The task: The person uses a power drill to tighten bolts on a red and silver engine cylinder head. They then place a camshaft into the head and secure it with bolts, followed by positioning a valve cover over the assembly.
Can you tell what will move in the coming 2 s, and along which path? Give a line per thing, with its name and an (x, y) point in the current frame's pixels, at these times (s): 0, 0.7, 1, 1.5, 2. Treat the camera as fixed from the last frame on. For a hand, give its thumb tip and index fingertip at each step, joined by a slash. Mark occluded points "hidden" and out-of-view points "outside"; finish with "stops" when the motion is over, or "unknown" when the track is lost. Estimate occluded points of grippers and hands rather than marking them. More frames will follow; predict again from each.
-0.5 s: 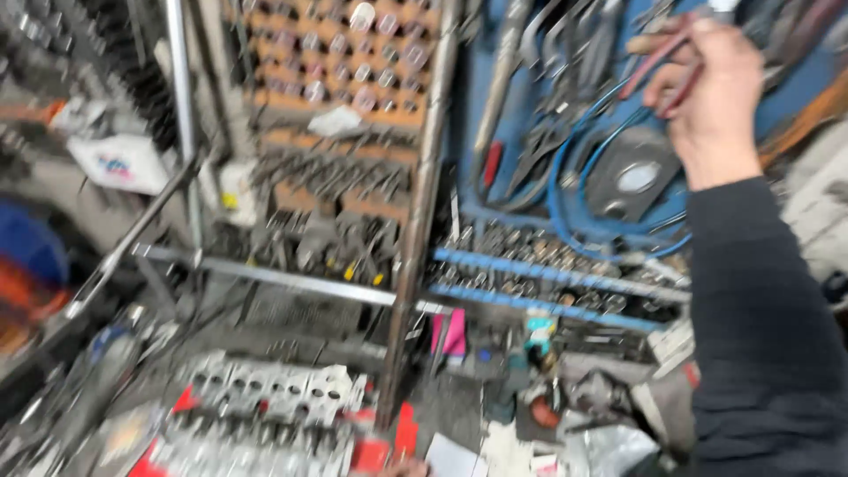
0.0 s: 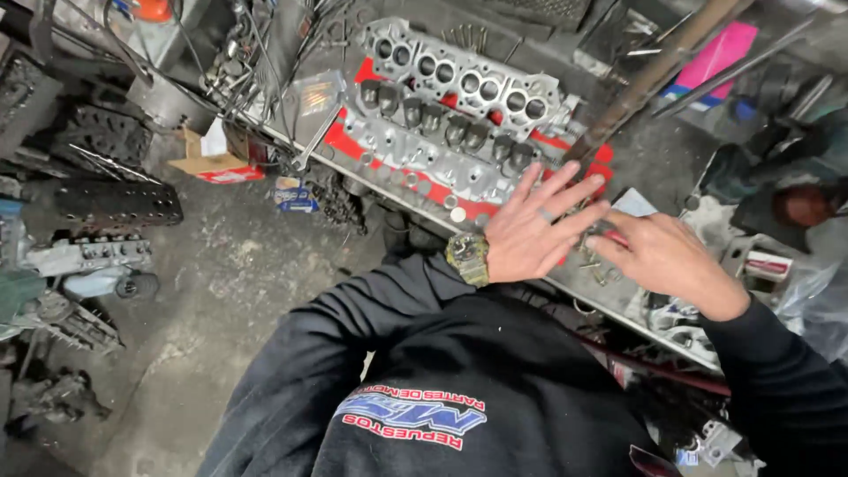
red-handled pliers: (610, 240) (453, 55) (445, 35) (419, 32) (410, 22)
left hand: (570, 241)/(599, 206) (412, 99)/(420, 95) (417, 125)/(409, 98) (401, 123)/(413, 98) (401, 120)/(411, 97)
right hand: (602, 243)/(616, 230) (501, 9)/(485, 16) outside outside/(437, 7) outside/(427, 6)

